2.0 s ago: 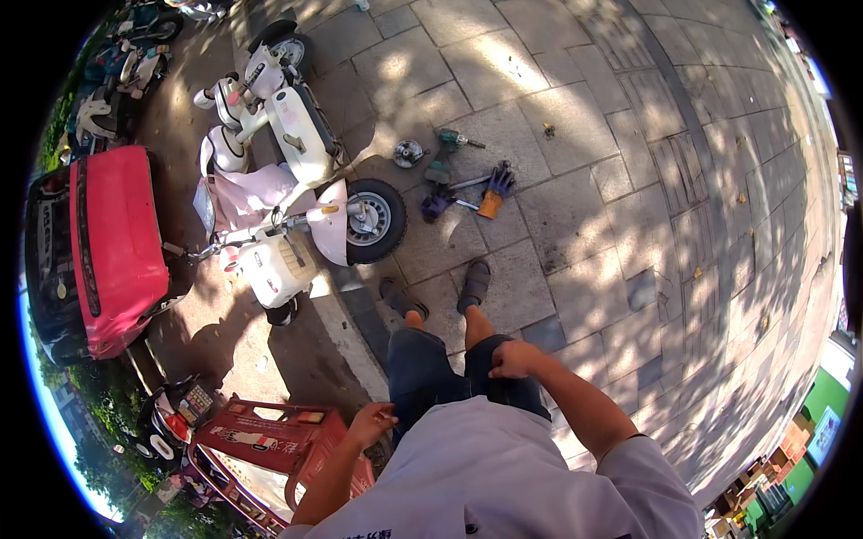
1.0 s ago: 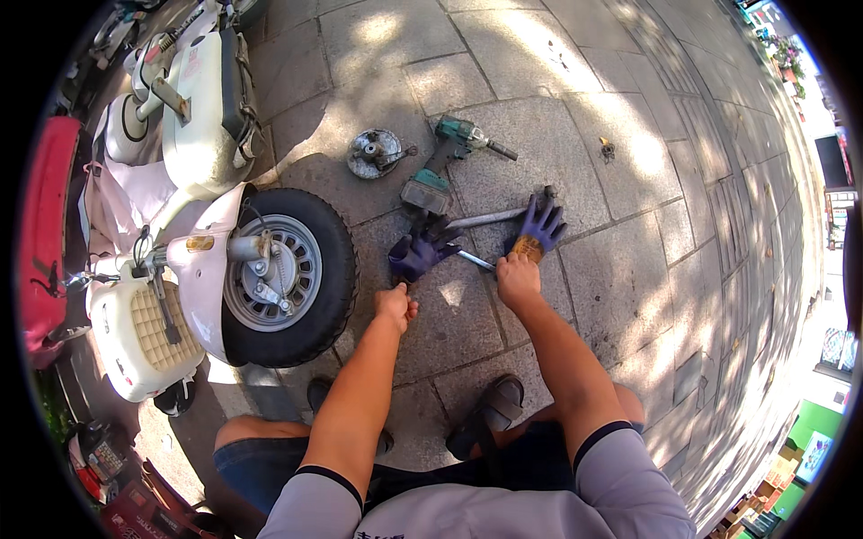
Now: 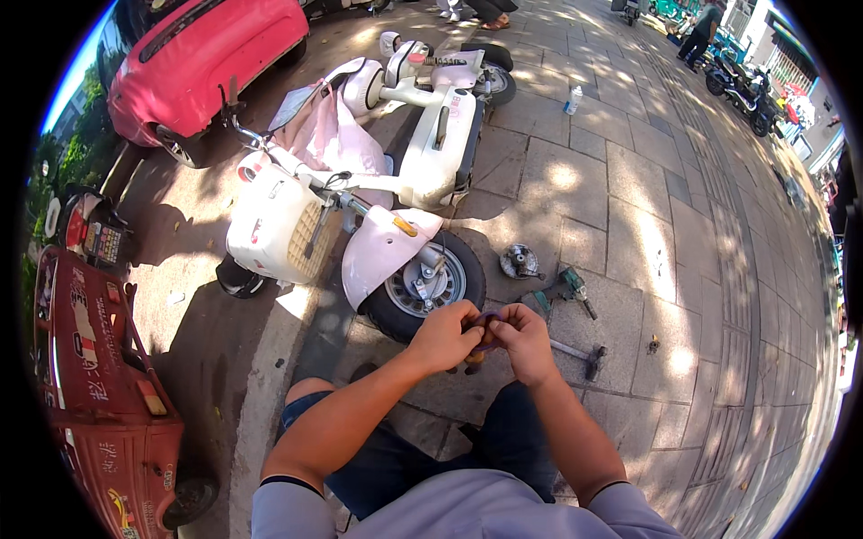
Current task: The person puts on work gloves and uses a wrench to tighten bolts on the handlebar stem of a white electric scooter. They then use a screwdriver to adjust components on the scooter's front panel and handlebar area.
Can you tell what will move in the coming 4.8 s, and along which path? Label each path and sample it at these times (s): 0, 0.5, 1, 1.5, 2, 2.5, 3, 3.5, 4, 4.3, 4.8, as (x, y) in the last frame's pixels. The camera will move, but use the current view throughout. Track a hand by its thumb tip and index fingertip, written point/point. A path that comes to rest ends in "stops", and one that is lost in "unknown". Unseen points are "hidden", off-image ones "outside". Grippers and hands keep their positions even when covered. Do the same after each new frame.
purple and orange work glove: (484, 334) (424, 317) (437, 242) (444, 251) (457, 259) hidden hidden hidden hidden hidden hidden
purple and orange work glove: (472, 356) (411, 351) hidden hidden hidden (471, 356) (420, 311) (477, 320) (491, 348) (462, 368) (381, 317)
left hand: (486, 331)/(476, 326) (429, 283)/(426, 282) (438, 284)/(435, 281) (465, 307)/(459, 298) (479, 338)/(476, 332) (460, 334)/(457, 328) (448, 335)/(454, 327) (445, 361)/(464, 316) (457, 370)/(465, 340) (449, 369)/(455, 338) (417, 304)/(401, 258)
right hand: (496, 322)/(498, 316) (441, 329)/(436, 292) (455, 259)/(437, 238) (458, 251)/(439, 226) (439, 239)/(428, 220) (479, 239)/(470, 243) (466, 301)/(447, 317) (459, 363)/(462, 358) (454, 405)/(449, 395) (433, 435)/(430, 429) (393, 408)/(391, 406)

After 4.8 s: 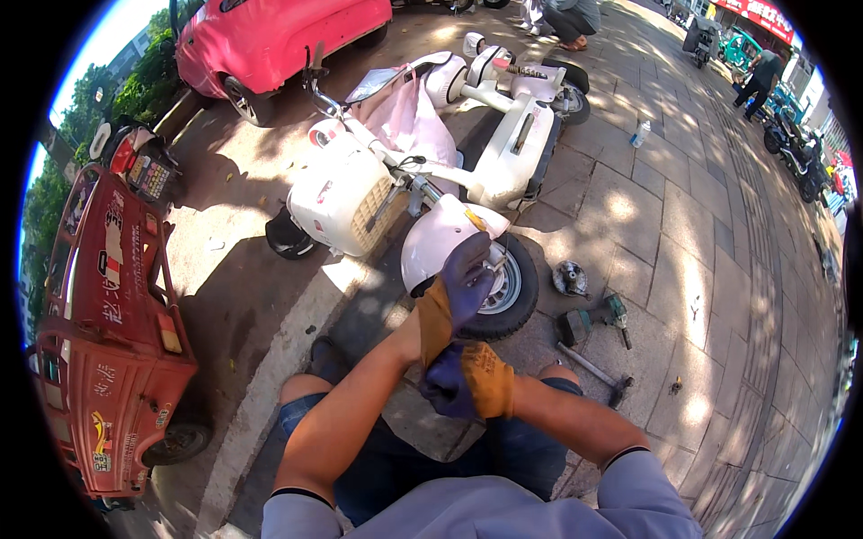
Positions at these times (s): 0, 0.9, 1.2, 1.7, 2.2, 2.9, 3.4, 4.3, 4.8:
white and pink electric scooter: (434, 159) (434, 159) (434, 159) (434, 159) (434, 159) (434, 159) (397, 167) (379, 136) (365, 125)
left hand: (483, 291)/(476, 243) (363, 186)/(355, 169) (315, 176)/(309, 163) (320, 155)/(320, 155) (321, 154)/(326, 155) (303, 123)/(301, 122) (307, 107)/(308, 109) (311, 104)/(311, 108) (313, 107)/(316, 107)
right hand: (434, 391)/(433, 388) (374, 188)/(386, 201) (393, 189)/(393, 195) (412, 176)/(411, 175) (410, 163)/(414, 163) (405, 180)/(407, 181) (404, 181)/(407, 185) (312, 57)/(327, 34) (313, 57)/(319, 50)

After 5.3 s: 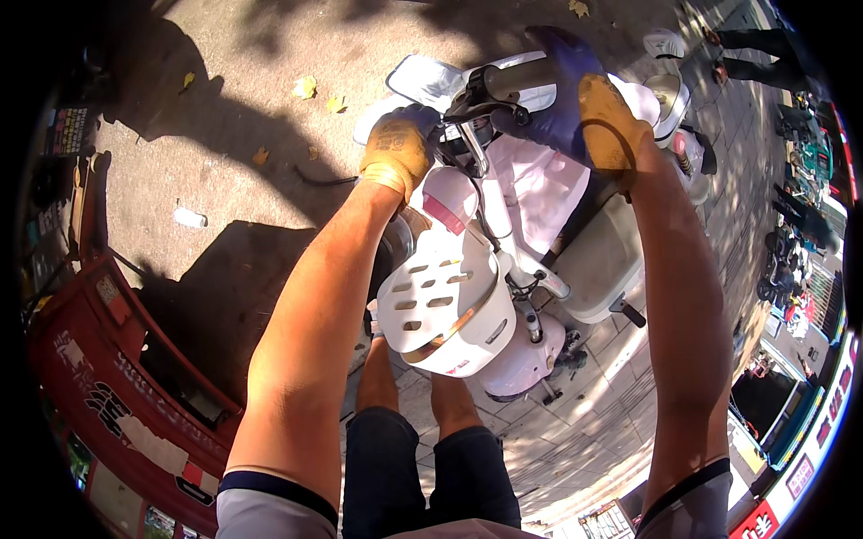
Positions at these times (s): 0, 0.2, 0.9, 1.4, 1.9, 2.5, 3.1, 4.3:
left hand: (432, 133)/(434, 123) (428, 144)/(429, 132) (425, 152)/(429, 136) (416, 147)/(419, 134) (439, 144)/(435, 136) (433, 140)/(433, 126) (432, 146)/(436, 134) (434, 161)/(432, 161)
right hand: (504, 107)/(534, 41) (502, 118)/(525, 40) (502, 111)/(521, 47) (497, 113)/(520, 47) (498, 114)/(527, 51) (482, 146)/(510, 81) (501, 146)/(506, 97) (457, 133)/(476, 62)

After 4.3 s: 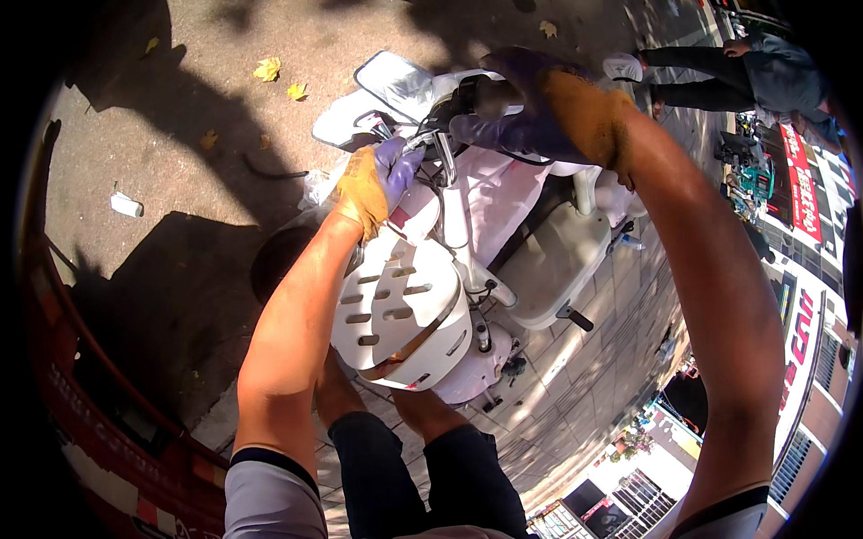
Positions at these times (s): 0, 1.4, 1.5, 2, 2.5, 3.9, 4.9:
white and pink electric scooter: (475, 263) (466, 262) (456, 267) stops
black brake cable: (434, 195) (488, 223) (479, 220) (439, 205) (450, 216) (454, 241) (465, 298)
left hand: (416, 158)/(410, 158) (461, 171)/(456, 156) (435, 170)/(435, 152) (391, 155)/(395, 144) (392, 150)/(393, 142) (425, 192)/(425, 182) (401, 260)/(401, 251)
right hand: (471, 129)/(493, 62) (574, 113)/(568, 68) (596, 190)/(600, 151) (505, 360)/(498, 353) (467, 313)/(464, 308) (487, 333)/(482, 323) (483, 358)/(479, 349)

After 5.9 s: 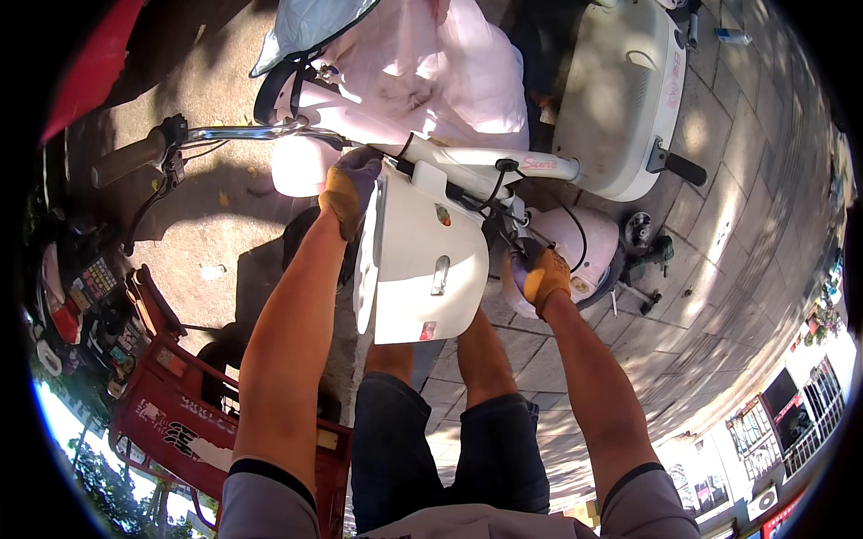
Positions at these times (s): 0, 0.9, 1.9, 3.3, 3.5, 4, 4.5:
black brake cable: (566, 220) (578, 201) (587, 181) (519, 107) (506, 114) (541, 99) (558, 180)
left hand: (379, 160)/(382, 152) (385, 161)/(385, 163) (389, 163)/(389, 165) (409, 205)/(384, 185) (405, 207)/(381, 188) (406, 207)/(386, 185) (416, 207)/(392, 191)
right hand: (515, 255)/(518, 251) (521, 265)/(522, 258) (542, 260)/(542, 255) (514, 188)/(489, 194) (523, 196)/(507, 221) (546, 205)/(531, 226) (556, 240)/(544, 241)

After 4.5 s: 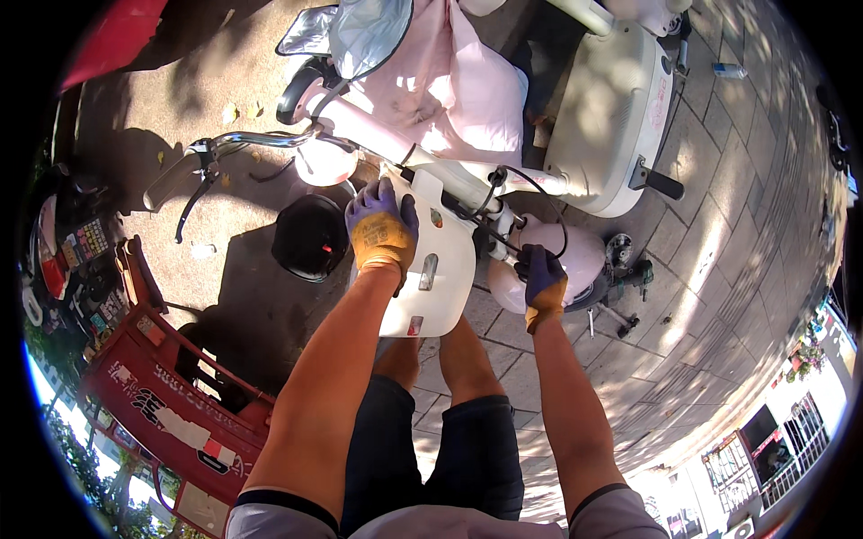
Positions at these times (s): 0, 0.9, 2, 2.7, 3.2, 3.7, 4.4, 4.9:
white and pink electric scooter: (465, 175) (479, 184) (491, 201) (497, 201) (488, 199) (464, 177) (475, 169) (463, 172)
black brake cable: (542, 191) (536, 151) (548, 147) (551, 143) (534, 141) (533, 139) (549, 143) (538, 149)
left hand: (408, 201)/(388, 184) (386, 189)/(370, 174) (428, 215)/(407, 197) (416, 222)/(412, 206) (409, 215)/(401, 200) (365, 156)/(355, 153) (374, 146)/(369, 135) (364, 162)/(379, 148)
right hand: (536, 247)/(524, 248) (509, 234)/(502, 214) (524, 243)/(521, 238) (514, 235)/(512, 229) (500, 225)/(497, 218) (508, 227)/(500, 222) (507, 228)/(501, 222) (502, 236)/(497, 226)

